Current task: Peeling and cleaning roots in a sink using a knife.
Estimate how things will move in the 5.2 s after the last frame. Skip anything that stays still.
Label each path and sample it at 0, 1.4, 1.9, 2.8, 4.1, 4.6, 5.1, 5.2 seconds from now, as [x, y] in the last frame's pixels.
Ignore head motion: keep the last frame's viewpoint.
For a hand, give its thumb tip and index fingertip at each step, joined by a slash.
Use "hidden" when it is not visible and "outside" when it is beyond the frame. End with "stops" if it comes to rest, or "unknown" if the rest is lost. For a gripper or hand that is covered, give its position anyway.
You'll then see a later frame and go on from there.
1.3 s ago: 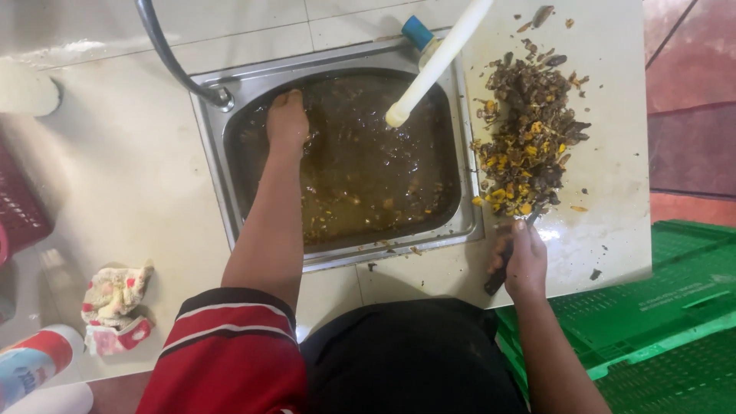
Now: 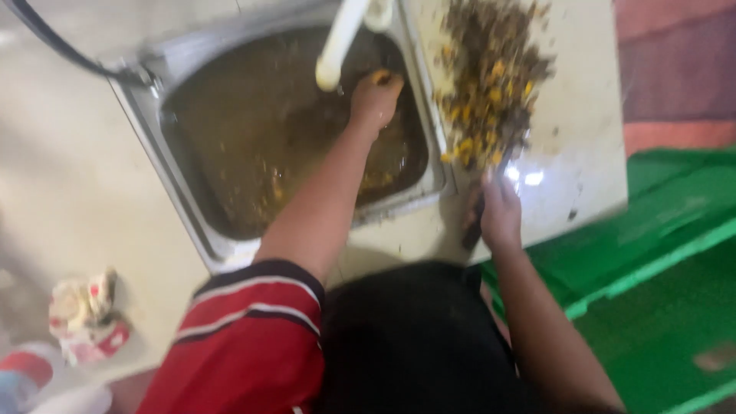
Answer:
left hand: [397, 77]/[399, 82] [389, 193]/[383, 186] [351, 212]/[344, 208] [248, 96]/[258, 101] [290, 231]/[298, 226] [284, 160]/[287, 147] [338, 180]/[337, 173] [343, 192]/[342, 183]

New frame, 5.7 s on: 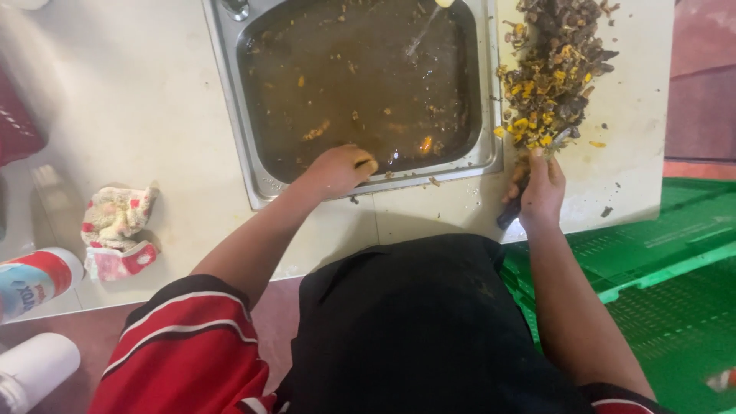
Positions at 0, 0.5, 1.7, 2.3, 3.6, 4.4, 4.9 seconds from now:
black-handled knife: [526, 185] [526, 186] [527, 186] [528, 184] [528, 94] [526, 169] [525, 169]
pile of brown and yellow root peels: [553, 70] [553, 70] [553, 70] [553, 70] [561, 43] [567, 57] [567, 57]
left hand: [376, 168]/[374, 170] [346, 146]/[331, 167] [436, 145]/[412, 161] [471, 143]/[443, 154] [391, 97]/[388, 89] [469, 41]/[468, 49] [463, 150]/[455, 154]
right hand: [542, 149]/[528, 161] [541, 152]/[526, 164] [537, 154]/[525, 164] [536, 151]/[526, 167] [512, 88]/[516, 82] [529, 163]/[521, 154] [530, 162]/[520, 151]

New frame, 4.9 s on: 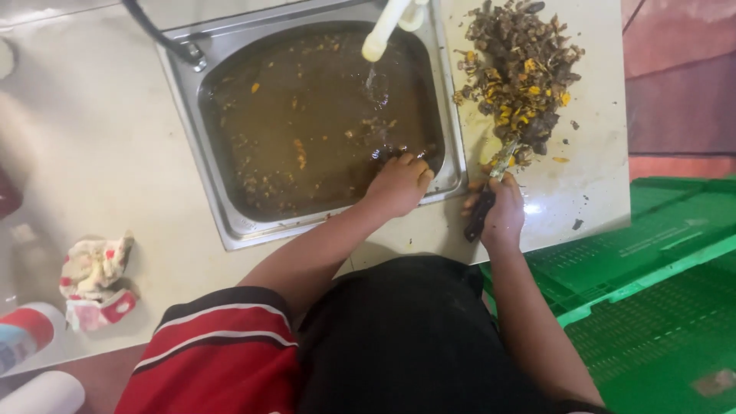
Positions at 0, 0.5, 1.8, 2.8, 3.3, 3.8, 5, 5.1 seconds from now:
left hand: [429, 175]/[424, 178] [368, 161]/[365, 174] [413, 145]/[402, 129] [253, 142]/[247, 155] [301, 205]/[288, 195] [296, 159]/[298, 182] [380, 166]/[379, 171] [387, 168]/[387, 179]

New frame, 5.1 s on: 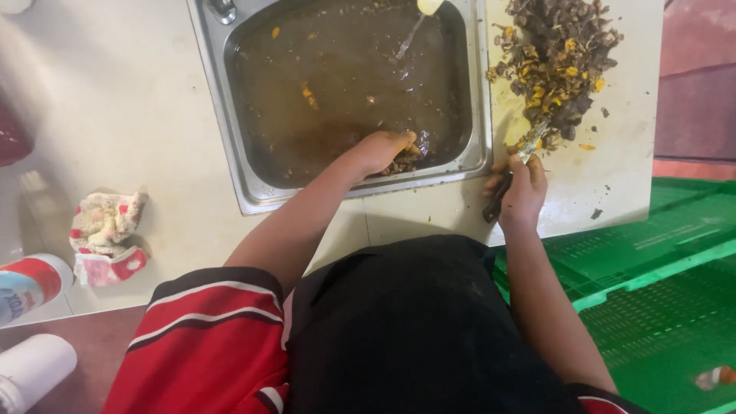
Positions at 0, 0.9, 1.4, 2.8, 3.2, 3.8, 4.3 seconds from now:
black-handled knife: [514, 170] [517, 164] [516, 160] [428, 138] hidden hidden hidden
left hand: [418, 134]/[412, 150] [504, 60]/[470, 74] [603, 31]/outside [362, 147]/[360, 133] [309, 155]/[305, 136] [223, 61]/[215, 48] [226, 62]/[216, 54]
right hand: [519, 158]/[512, 156] [518, 157]/[510, 159] [514, 152]/[504, 161] [416, 122]/[418, 104] [397, 117]/[399, 94] [432, 6]/[444, 17] outside/[359, 23]

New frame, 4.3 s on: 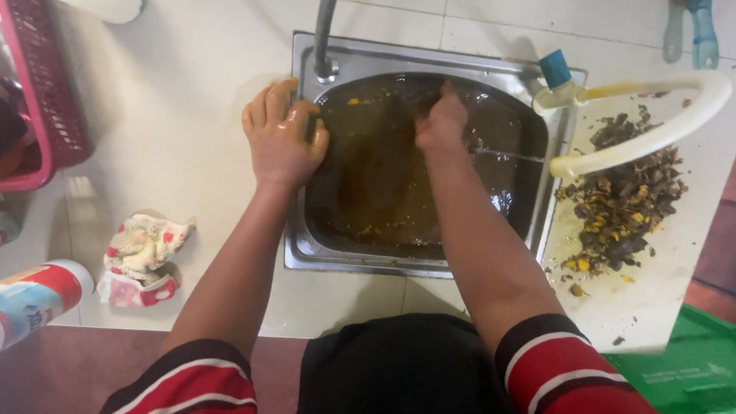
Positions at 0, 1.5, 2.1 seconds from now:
right hand: [445, 75]/[443, 99] [631, 197]/[642, 172] [412, 228]/[412, 221]

